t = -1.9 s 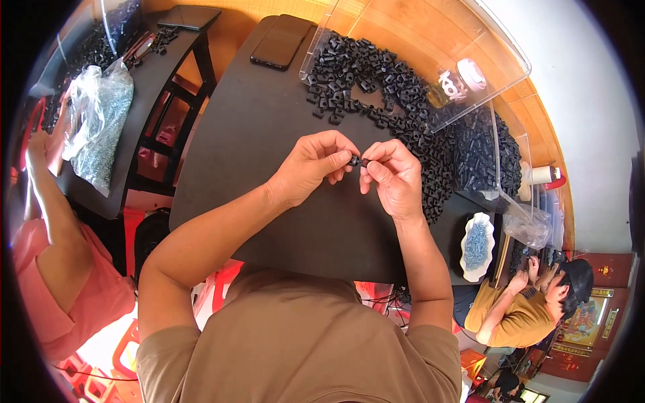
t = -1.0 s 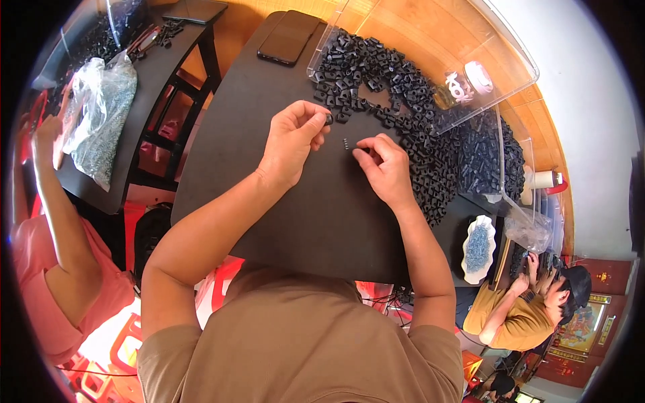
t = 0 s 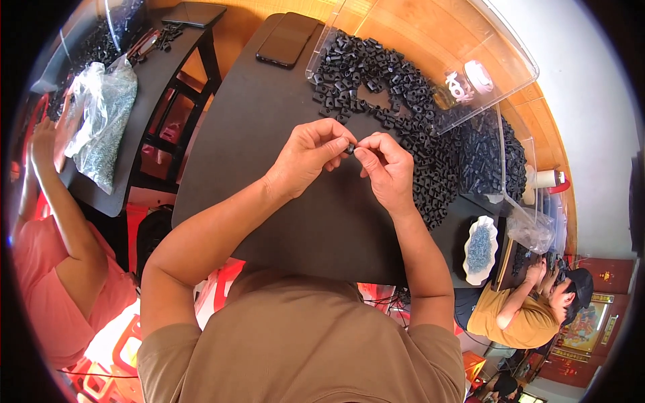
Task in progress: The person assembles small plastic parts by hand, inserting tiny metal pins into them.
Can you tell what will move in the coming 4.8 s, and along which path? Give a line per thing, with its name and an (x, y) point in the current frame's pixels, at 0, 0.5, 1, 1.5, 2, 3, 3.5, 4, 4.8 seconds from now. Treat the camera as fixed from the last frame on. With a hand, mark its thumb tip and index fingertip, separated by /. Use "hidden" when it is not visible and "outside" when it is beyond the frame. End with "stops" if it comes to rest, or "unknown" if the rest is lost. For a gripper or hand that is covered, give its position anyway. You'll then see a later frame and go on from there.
black plastic housing: (350, 148) (348, 145) (354, 152) (356, 160) (358, 159) (361, 166) hidden hidden hidden
left hand: (347, 141)/(351, 145) (345, 137)/(347, 140) (351, 142)/(351, 147) (354, 150)/(351, 153) (353, 150)/(350, 153) (358, 157)/(353, 162) (354, 154)/(355, 152) (357, 181)/(354, 176) (357, 189)/(353, 183)
right hand: (353, 152)/(361, 152) (363, 147)/(360, 147) (369, 158)/(374, 153) (362, 163)/(372, 162) (358, 165)/(369, 164) (369, 170)/(370, 161) (416, 157)/(414, 146) (535, 186)/(542, 179) (352, 108)/(356, 84)

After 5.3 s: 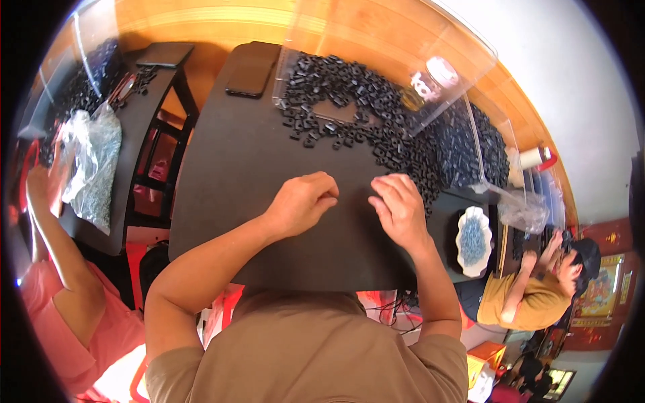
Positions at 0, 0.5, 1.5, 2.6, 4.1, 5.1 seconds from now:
small metal spring: (385, 211) (385, 211) (385, 211) (385, 211) (364, 194) hidden
left hand: (331, 202)/(331, 195) (320, 197)/(323, 193) (311, 147)/(311, 142) (344, 149)/(349, 145) (338, 192)/(339, 186) (335, 185)/(337, 183)
right hand: (375, 200)/(377, 184) (375, 262)/(386, 251) (373, 266)/(383, 255) (379, 260)/(387, 251) (370, 198)/(371, 196) (377, 179)/(378, 169)

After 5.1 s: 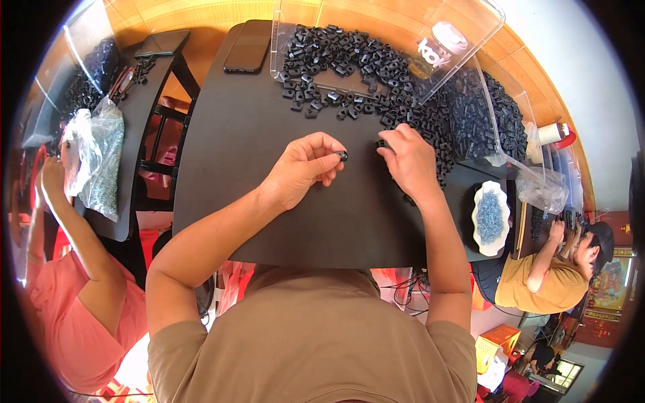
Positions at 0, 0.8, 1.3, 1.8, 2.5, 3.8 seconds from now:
left hand: (338, 156)/(341, 154) (340, 162)/(344, 159) (328, 159)/(330, 156) (315, 160)/(318, 152) (307, 155)/(306, 149) (335, 165)/(340, 152)
right hand: (385, 150)/(386, 139) (372, 161)/(371, 157) (351, 160)/(351, 159) (328, 170)/(336, 167) (318, 171)/(331, 171) (420, 141)/(416, 130)

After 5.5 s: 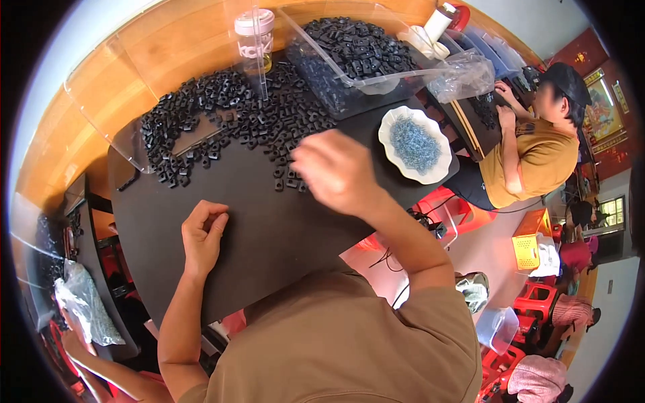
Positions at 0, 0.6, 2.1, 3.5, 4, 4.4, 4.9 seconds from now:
bunch of small metal springs: hidden hidden (252, 169) (228, 187) stops
left hand: (225, 216)/(224, 213) (230, 214)/(228, 210) (231, 212)/(229, 203) (177, 198)/(168, 187) (185, 193)/(182, 179) (195, 194)/(187, 187) (185, 199)/(180, 195)
right hand: (294, 168)/(294, 158) (413, 137)/(420, 124) (250, 148)/(254, 151) (270, 194)/(274, 189) (233, 201)/(236, 197) (240, 186)/(243, 182) (206, 194)/(207, 193)

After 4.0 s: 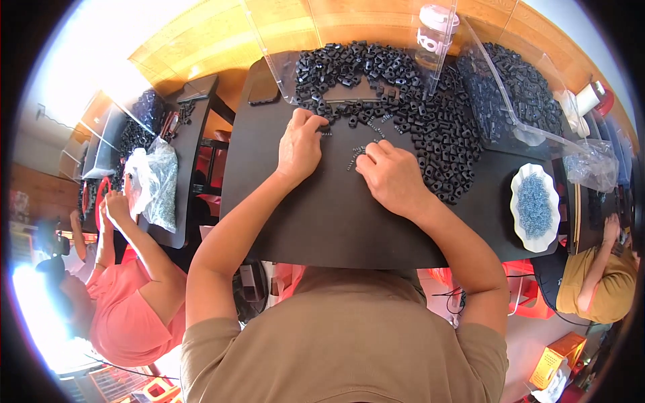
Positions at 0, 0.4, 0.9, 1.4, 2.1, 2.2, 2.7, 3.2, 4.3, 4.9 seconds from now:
black plastic housing: hidden hidden hidden (325, 140) (319, 140) (323, 141) (326, 142) (326, 145) (338, 153) (337, 158)
small metal spring: hidden hidden hidden (333, 133) (334, 133) (332, 135) (331, 140) hidden (341, 152) hidden
left hand: (318, 138)/(322, 124) (327, 144)/(325, 134) (317, 143)/(315, 137) (324, 145)/(328, 138) (320, 145)/(317, 139) (322, 145)/(321, 139) (326, 146)/(328, 140) (328, 150)/(329, 146) (332, 152)/(339, 147) (333, 158)/(334, 156)
right hand: (364, 169)/(370, 167) (377, 159)/(384, 157) (340, 149)/(341, 149) (342, 136)/(338, 132) (342, 134)/(339, 130) (340, 135)/(337, 131) (335, 143)/(336, 140) (335, 124)/(340, 121) (346, 157)/(349, 149) (345, 168)/(348, 159)

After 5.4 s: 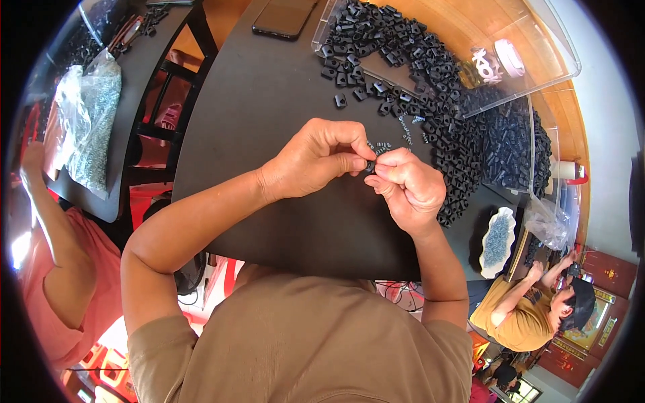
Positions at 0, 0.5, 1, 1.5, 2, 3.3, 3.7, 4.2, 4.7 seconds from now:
black plastic housing: hidden hidden hidden hidden hidden (356, 103) (356, 103) (375, 144) hidden
left hand: (363, 162)/(363, 165) (364, 167)/(366, 168) (354, 167)/(361, 169) (364, 160)/(369, 162) (363, 160)/(363, 164) (339, 113)/(341, 113) (327, 107)/(340, 90) (347, 132)/(353, 129) (352, 141)/(359, 137)
right hand: (365, 179)/(383, 175) (366, 186)/(388, 182) (363, 184)/(383, 184) (363, 179)/(383, 178) (359, 178)/(381, 177) (492, 155)/(497, 148) (373, 146)/(378, 148) (375, 148)/(386, 147) (369, 158)/(373, 148)

